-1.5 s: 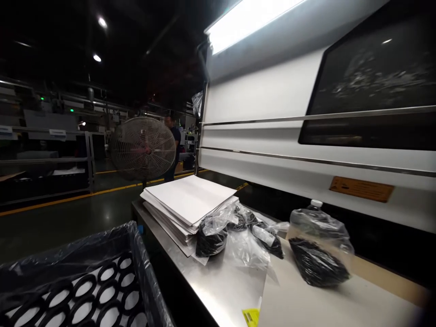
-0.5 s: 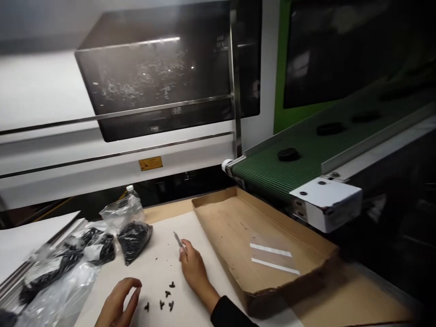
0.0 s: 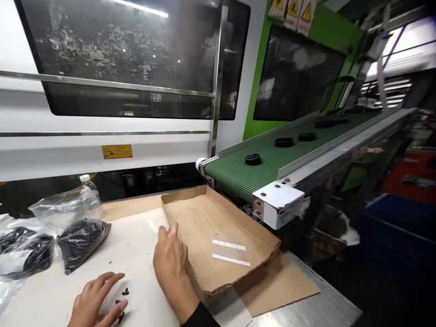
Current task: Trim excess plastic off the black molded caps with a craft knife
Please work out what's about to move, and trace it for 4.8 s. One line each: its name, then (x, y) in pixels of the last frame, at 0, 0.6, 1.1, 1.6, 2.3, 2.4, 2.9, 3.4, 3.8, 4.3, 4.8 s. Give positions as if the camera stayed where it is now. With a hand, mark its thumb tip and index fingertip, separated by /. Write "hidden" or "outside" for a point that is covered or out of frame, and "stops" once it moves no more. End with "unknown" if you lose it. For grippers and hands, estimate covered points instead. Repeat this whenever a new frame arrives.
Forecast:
craft knife: (163, 231) (159, 240) (163, 239) (117, 269) (129, 263) (127, 264) (132, 264) (120, 289) (121, 282) (113, 291) (121, 274)
bunch of small black plastic pieces: (123, 300) (109, 297) (102, 309) (105, 307) (113, 300) (112, 300) (114, 301) (114, 301) (115, 295) (101, 297) (108, 291)
left hand: (123, 295)/(124, 275) (118, 296)/(119, 298) (111, 285)/(115, 285) (82, 321)/(92, 305) (116, 312)/(119, 287) (116, 305)/(118, 294) (114, 304)/(114, 287) (108, 303)/(106, 305) (111, 298)/(108, 305) (102, 298)/(103, 301) (104, 300)/(110, 292)
right hand: (168, 240)/(160, 233) (166, 250)/(168, 249) (168, 245)/(169, 241) (122, 269)/(118, 270) (126, 263)/(124, 264) (126, 264)/(123, 265) (125, 268)/(127, 265) (122, 300)/(120, 299) (125, 288)/(124, 293) (126, 292)/(121, 297) (116, 280)/(116, 284)

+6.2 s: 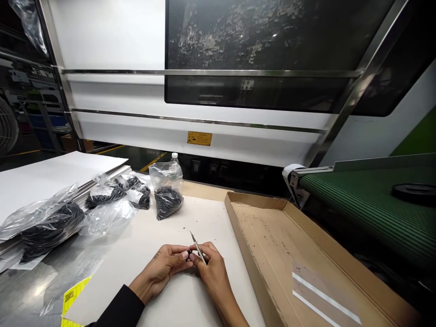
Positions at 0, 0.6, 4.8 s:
craft knife: (199, 250) (198, 251) (224, 266)
black molded cap: (416, 193) (416, 193) (200, 251)
left hand: (190, 253)/(195, 247) (189, 254)/(192, 248) (205, 243)/(214, 241)
right hand: (195, 254)/(189, 249) (190, 252)/(184, 245) (202, 261)/(200, 256)

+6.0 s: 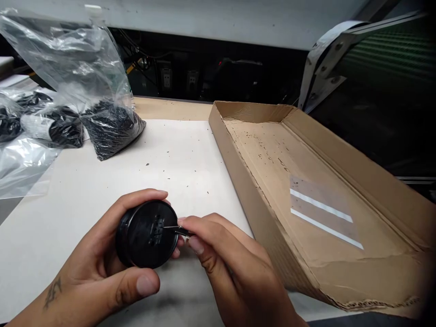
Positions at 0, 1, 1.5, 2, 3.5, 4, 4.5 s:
craft knife: (185, 233) (212, 248) (215, 247) (217, 246) (221, 249) (215, 235) (211, 224)
black molded cap: (149, 234) (156, 248) (160, 257) (161, 251) (161, 250) (162, 251) (147, 208)
right hand: (199, 240)/(175, 231) (168, 284)/(180, 222) unknown

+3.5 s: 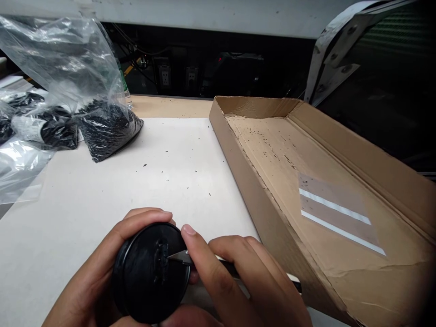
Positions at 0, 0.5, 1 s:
craft knife: (225, 266) (218, 249) (212, 235)
black molded cap: (152, 272) (154, 270) (141, 215)
left hand: (167, 289)/(162, 214) (157, 305)/(157, 216) (115, 201)/(159, 200)

